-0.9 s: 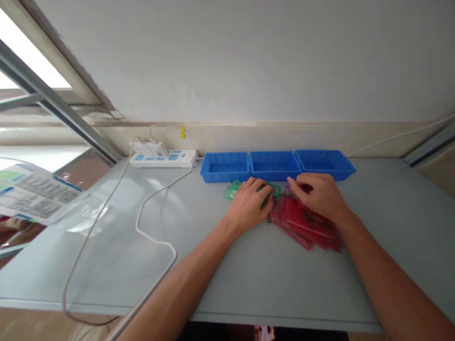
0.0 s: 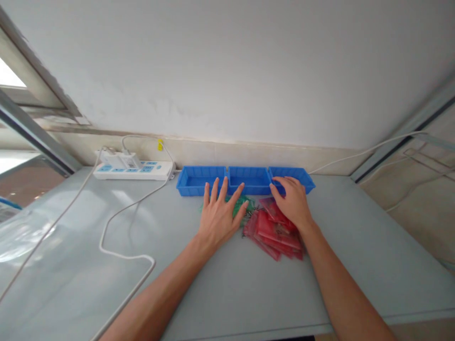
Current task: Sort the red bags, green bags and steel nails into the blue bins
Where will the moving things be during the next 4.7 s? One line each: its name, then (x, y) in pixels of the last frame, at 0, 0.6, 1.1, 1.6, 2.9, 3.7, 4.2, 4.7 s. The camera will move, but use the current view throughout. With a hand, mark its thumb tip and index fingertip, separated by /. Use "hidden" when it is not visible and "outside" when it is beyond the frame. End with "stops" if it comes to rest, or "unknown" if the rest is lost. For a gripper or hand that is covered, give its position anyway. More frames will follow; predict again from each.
red plastic bag: hidden (294, 209) (295, 206) (298, 191) (283, 179) hidden hidden hidden
red plastic bag: hidden hidden hidden hidden (281, 209) (282, 183) (284, 172) (289, 173)
left hand: (244, 203)/(244, 185) (259, 209)/(262, 200) (290, 221)/(292, 201) (285, 194)/(284, 201) (276, 204)/(268, 201) (279, 169)/(275, 171) (276, 165)/(268, 166) (279, 212)/(275, 199)
right hand: (273, 184)/(272, 179) (299, 194)/(304, 197) (300, 213)/(299, 206) (305, 193)/(299, 183) (286, 179)/(282, 180) (289, 186)/(293, 163) (298, 176)/(297, 173) (296, 177)/(292, 174)

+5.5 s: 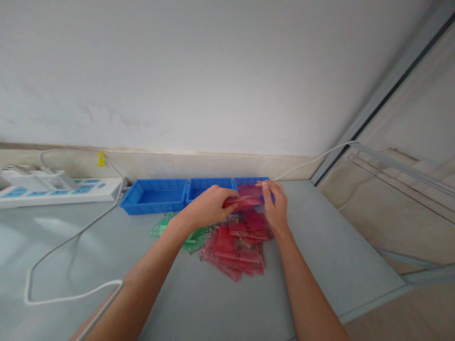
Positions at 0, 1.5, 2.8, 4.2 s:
red plastic bag: (249, 228) (248, 226) (247, 185) hidden
red plastic bag: hidden hidden (249, 226) (250, 198)
left hand: (237, 205)/(241, 207) (237, 234)/(242, 221) (233, 181)/(232, 182) (238, 190)/(244, 177)
right hand: (264, 186)/(255, 187) (254, 191)/(256, 188) (254, 194)/(256, 184) (253, 195)/(254, 181)

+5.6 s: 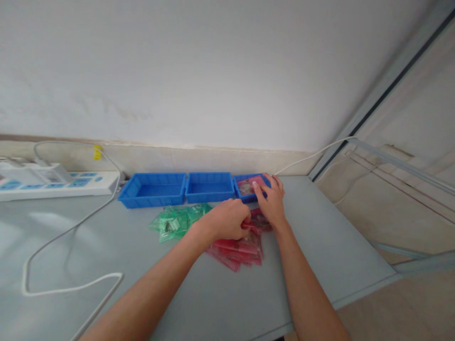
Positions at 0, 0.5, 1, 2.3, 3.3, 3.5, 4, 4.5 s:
red plastic bag: (257, 221) (252, 181) (252, 177) (249, 183) (249, 181) (249, 181) hidden hidden
red plastic bag: (237, 241) (237, 241) (237, 241) (237, 234) (233, 228) (240, 208) (262, 180) (250, 186)
left hand: (247, 228)/(243, 229) (244, 180)/(241, 183) (247, 189)/(240, 191) (232, 243)/(240, 221) (240, 212)/(244, 211) (243, 195)/(245, 195) (236, 191)/(236, 190) (234, 241)/(236, 229)
right hand: (255, 185)/(252, 188) (270, 180)/(261, 182) (256, 185)/(260, 176) (254, 184)/(252, 186) (252, 186)/(248, 185) (254, 195)/(245, 188) (261, 179)/(270, 172) (253, 186)/(253, 186)

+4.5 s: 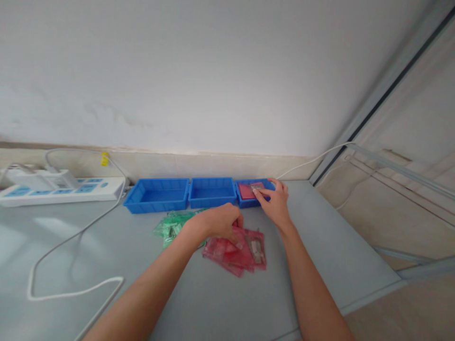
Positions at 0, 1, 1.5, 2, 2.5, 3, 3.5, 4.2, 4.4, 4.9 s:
red plastic bag: (237, 247) (240, 204) (255, 184) (250, 189) (251, 184) hidden hidden hidden hidden hidden
red plastic bag: (253, 250) (253, 250) (253, 250) (238, 243) (242, 207) (257, 185) (251, 188) (251, 183) stops
red plastic bag: hidden hidden hidden hidden (226, 248) (226, 248) (227, 249) (241, 206) (241, 204) (263, 180)
left hand: (236, 245)/(239, 234) (236, 192)/(236, 193) (235, 207)/(234, 207) (234, 230)/(236, 230) (241, 198)/(245, 197) (236, 200)/(234, 199) (226, 243)/(233, 235) (242, 195)/(240, 196) (239, 192)/(237, 191) (232, 201)/(234, 197)
right hand: (255, 191)/(255, 190) (248, 210)/(245, 187) (266, 184)/(268, 181) (258, 191)/(257, 190) (251, 202)/(245, 192) (264, 184)/(267, 180) (257, 190)/(257, 186) (262, 192)/(247, 189) (247, 203)/(245, 187) (267, 182)/(269, 180)

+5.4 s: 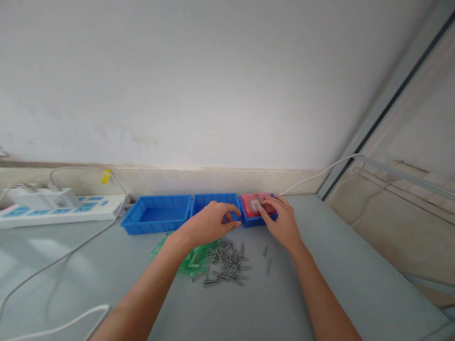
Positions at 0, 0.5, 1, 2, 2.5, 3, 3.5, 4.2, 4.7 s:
small green bag: hidden hidden hidden (174, 229) (145, 210) (151, 225) stops
small green bag: hidden hidden hidden hidden hidden hidden (166, 257) (179, 243) (177, 232)
left hand: (239, 222)/(241, 218) (216, 234)/(217, 231) (200, 243)/(210, 237) (189, 225)/(189, 224) (162, 210)/(153, 196) (173, 228)/(170, 230) (180, 261)/(170, 252) (188, 236)/(189, 224) (185, 241)/(176, 252)
right hand: (260, 208)/(260, 204) (254, 215)/(248, 209) (218, 246)/(207, 232) (196, 230)/(205, 221) (199, 231)/(205, 225) (205, 232)/(206, 232) (206, 236)/(203, 237) (192, 243)/(200, 224) (200, 230)/(206, 220)

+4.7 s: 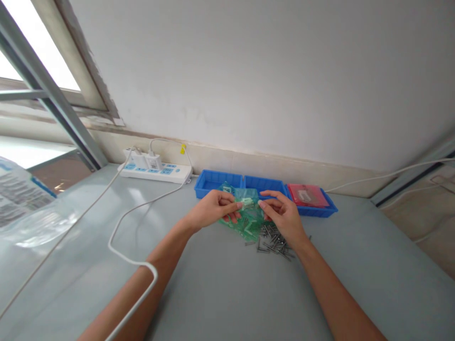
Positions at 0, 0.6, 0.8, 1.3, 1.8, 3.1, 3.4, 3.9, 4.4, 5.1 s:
small green bag: (246, 199) (220, 188) (212, 185) (212, 185) (212, 185) (212, 185) (212, 185) hidden hidden hidden
small green bag: hidden (266, 218) (266, 217) (260, 202) (255, 204) hidden hidden hidden hidden hidden
small green bag: hidden hidden hidden hidden hidden (256, 210) (255, 208) (225, 184) (214, 183) (214, 183)
small green bag: hidden hidden hidden hidden hidden hidden hidden (246, 226) (246, 226) (252, 207)
left hand: (249, 208)/(238, 215) (233, 180)/(234, 192) (240, 188)/(239, 199) (257, 206)/(253, 205) (258, 214)/(242, 216) (258, 218)/(248, 218) (258, 218)/(246, 216) (230, 178)/(228, 190) (242, 194)/(238, 204) (250, 201)/(247, 207)
right hand: (259, 203)/(260, 197) (269, 225)/(256, 208) (268, 221)/(256, 207) (262, 207)/(264, 200) (266, 204)/(268, 202) (263, 206)/(265, 196) (260, 210)/(261, 210) (262, 204)/(261, 211) (257, 221)/(259, 214) (248, 214)/(252, 203)

